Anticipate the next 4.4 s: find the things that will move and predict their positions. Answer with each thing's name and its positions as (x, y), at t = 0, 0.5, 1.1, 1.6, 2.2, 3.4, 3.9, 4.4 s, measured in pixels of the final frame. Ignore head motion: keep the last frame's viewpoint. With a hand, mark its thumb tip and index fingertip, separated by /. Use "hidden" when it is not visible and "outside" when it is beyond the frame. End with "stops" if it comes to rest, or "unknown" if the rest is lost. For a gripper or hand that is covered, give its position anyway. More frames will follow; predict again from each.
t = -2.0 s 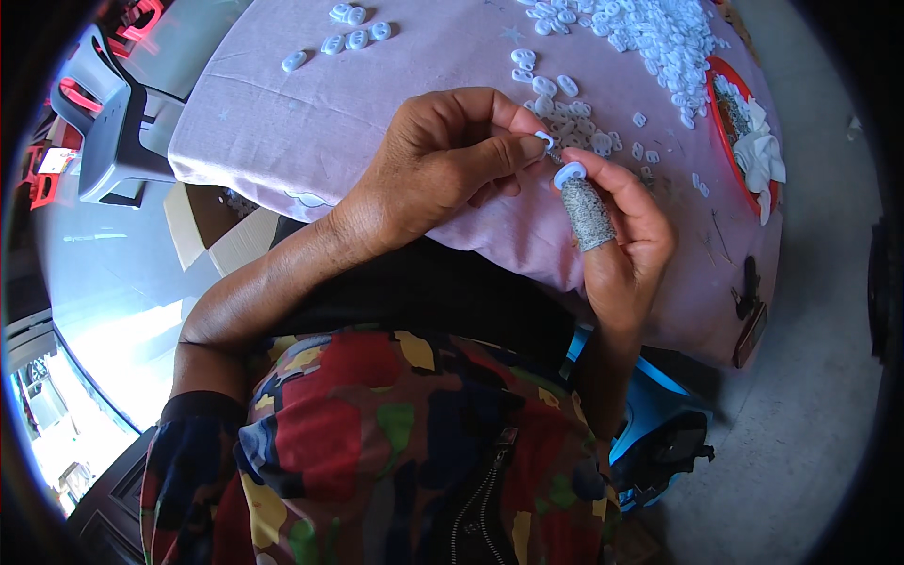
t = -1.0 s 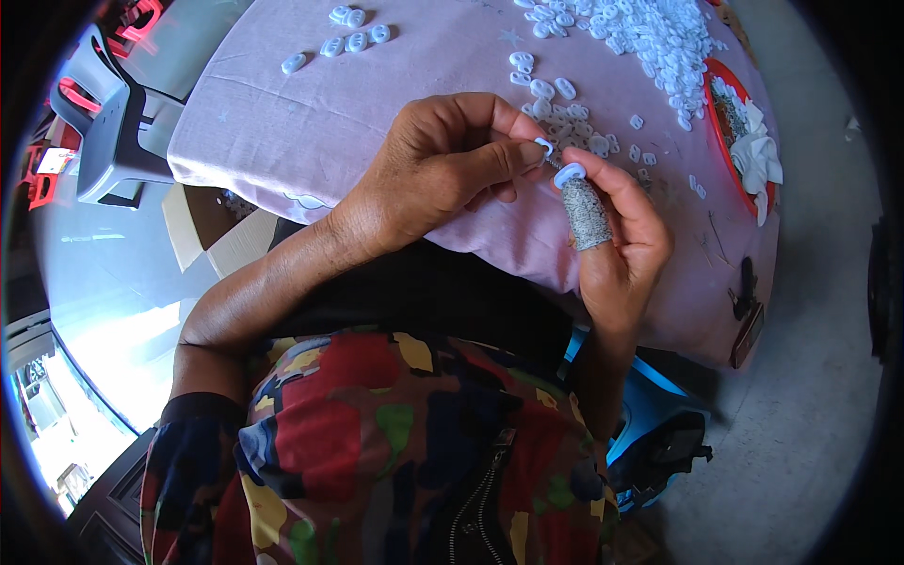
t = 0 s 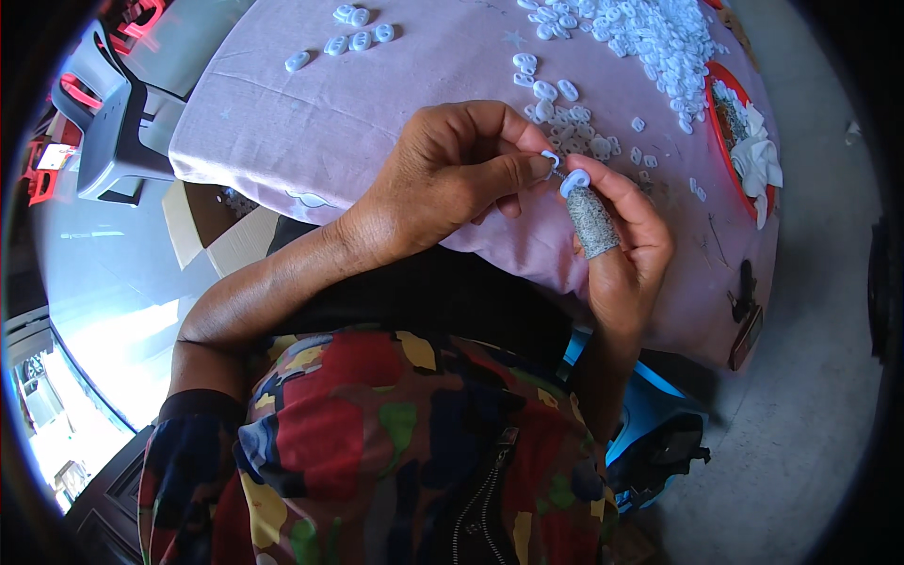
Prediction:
right hand: (583, 210)/(579, 160) (573, 201)/(578, 157) (571, 199)/(579, 159) (575, 201)/(584, 157) (574, 199)/(584, 153) (571, 196)/(577, 150) (567, 192)/(574, 147) (552, 200)/(572, 147)

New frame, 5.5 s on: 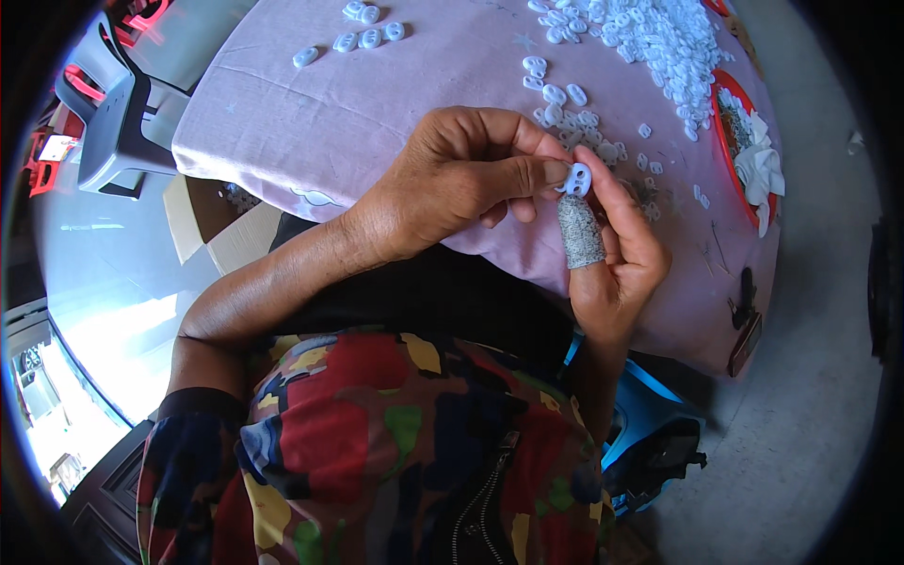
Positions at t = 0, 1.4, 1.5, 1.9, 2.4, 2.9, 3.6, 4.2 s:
left hand: (558, 173)/(566, 170) (556, 161)/(562, 164) (556, 161)/(561, 166) (565, 166)/(567, 175) (558, 166)/(563, 167) (553, 159)/(559, 164) (549, 159)/(555, 165) (543, 162)/(551, 162)
right hand: (576, 210)/(590, 153) (555, 185)/(580, 138) (555, 186)/(580, 138) (552, 190)/(574, 140) (555, 190)/(574, 137) (563, 177)/(567, 132) (567, 177)/(567, 135) (580, 189)/(572, 166)

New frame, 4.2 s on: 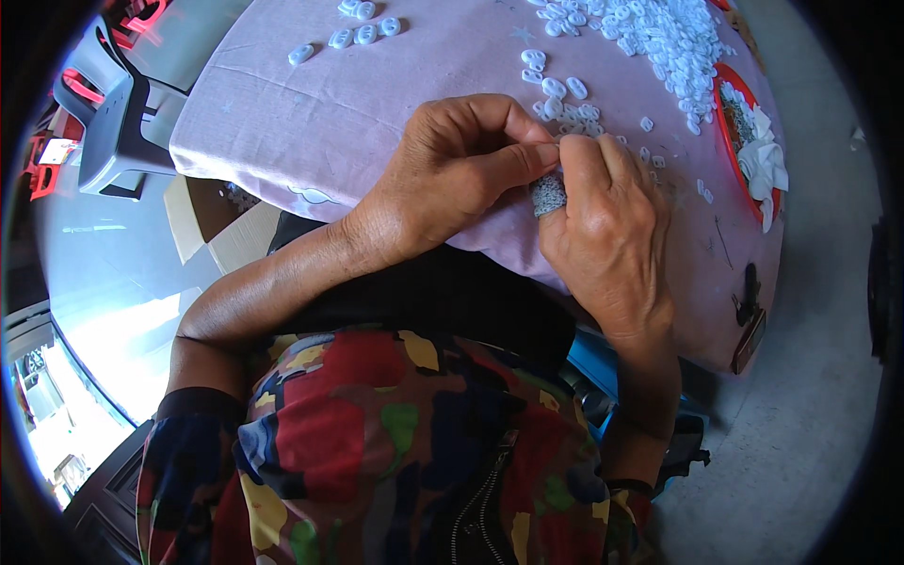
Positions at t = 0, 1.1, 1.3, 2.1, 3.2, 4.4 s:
white oval cord-lock shell: hidden (570, 159) (570, 163) hidden (369, 20) (369, 20)
small white cord-lock insert: hidden hidden hidden (499, 126) (562, 155) (581, 170)
left hand: (543, 156)/(552, 156) (545, 140)/(561, 149) (543, 143)/(563, 154) (382, 41)/(384, 26) (547, 149)/(561, 137) (569, 173)/(585, 166)
right hand: (582, 184)/(573, 160) (564, 177)/(572, 125) (566, 182)/(577, 133) (648, 186)/(641, 156) (635, 187)/(632, 170) (598, 198)/(593, 180)

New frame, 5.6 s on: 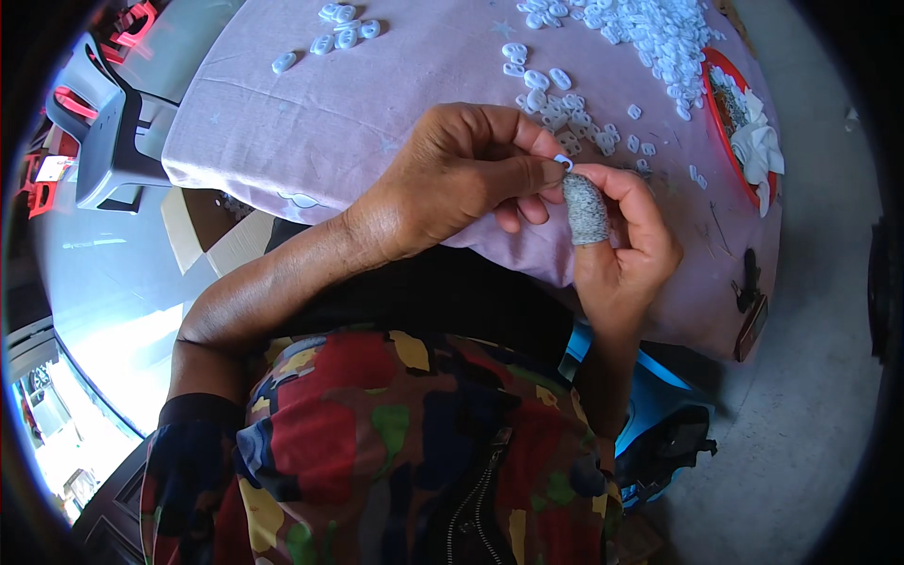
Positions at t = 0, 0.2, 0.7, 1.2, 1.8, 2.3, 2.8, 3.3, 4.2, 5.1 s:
white oval cord-lock shell: (559, 79) (559, 79) (559, 79) (559, 79) (579, 101) (581, 174) (575, 180) (575, 176) (573, 179) (568, 181)
small white cord-lock insert: (564, 162) (564, 161) (561, 171) (557, 182) (548, 151) (548, 145) (554, 157) (553, 151) hidden (560, 159)
tiny metal spring: (570, 175) (570, 175) (566, 187) (562, 199) (555, 167) (559, 162) (560, 171) (561, 165) hidden hidden
left hand: (550, 169)/(560, 166) (552, 163)/(562, 163) (553, 176)/(559, 174) (542, 184)/(551, 182) (535, 154)/(551, 146) (539, 148)/(554, 141) (545, 162)/(555, 155) (545, 160)/(556, 151) unknown
right hand: (579, 194)/(581, 172) (582, 195)/(587, 175) (581, 200)/(579, 184) (622, 113)/(599, 69) (605, 124)/(584, 92) (591, 189)/(585, 156) (582, 203)/(582, 162) (580, 201)/(584, 160) (579, 201)/(580, 159) (569, 204)/(579, 162)

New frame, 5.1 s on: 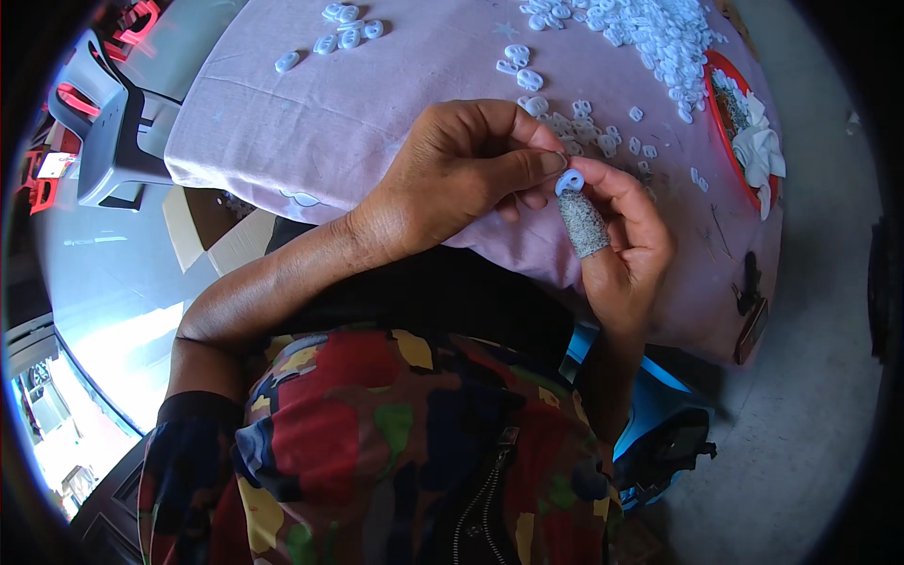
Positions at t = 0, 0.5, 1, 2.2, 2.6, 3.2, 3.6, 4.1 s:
right hand: (570, 205)/(580, 163) (572, 205)/(580, 165) (570, 206)/(579, 166) (572, 208)/(582, 166) (573, 210)/(582, 167) (574, 209)/(583, 167) (581, 210)/(587, 165) (589, 206)/(594, 156)

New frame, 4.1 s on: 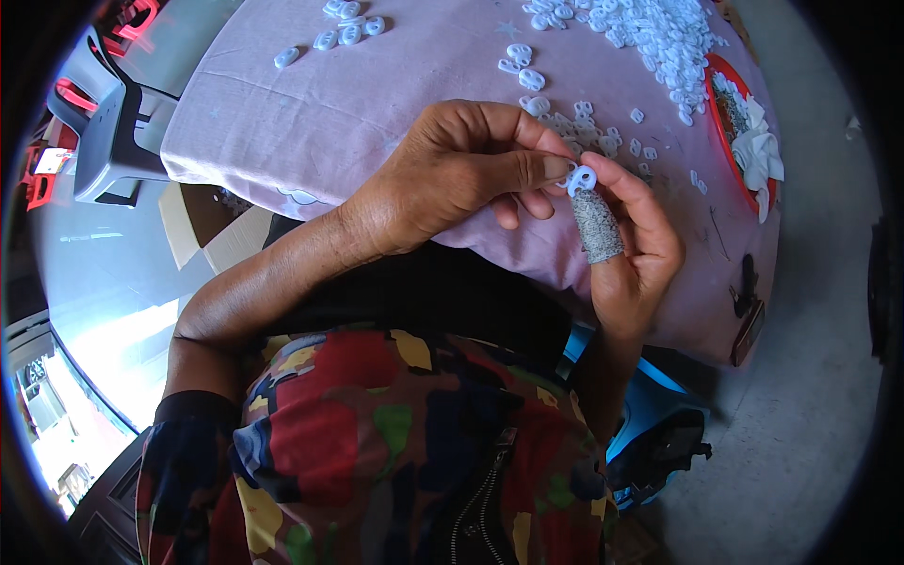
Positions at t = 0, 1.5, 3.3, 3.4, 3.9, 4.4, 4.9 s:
white oval cord-lock shell: (581, 179) (572, 163) (563, 174) (562, 177) (387, 17) (310, 27) (310, 30)
left hand: (554, 163)/(567, 162) (552, 151)/(561, 153) (560, 156)/(555, 171) (558, 155)/(555, 169) (347, 22)/(369, 17) (303, 17)/(297, 4) (526, 148)/(534, 127)
right hand: (591, 207)/(596, 157) (565, 191)/(584, 137) (565, 176)/(567, 138) (563, 176)/(563, 137) (620, 188)/(621, 152) (619, 185)/(607, 152) (645, 193)/(637, 159)

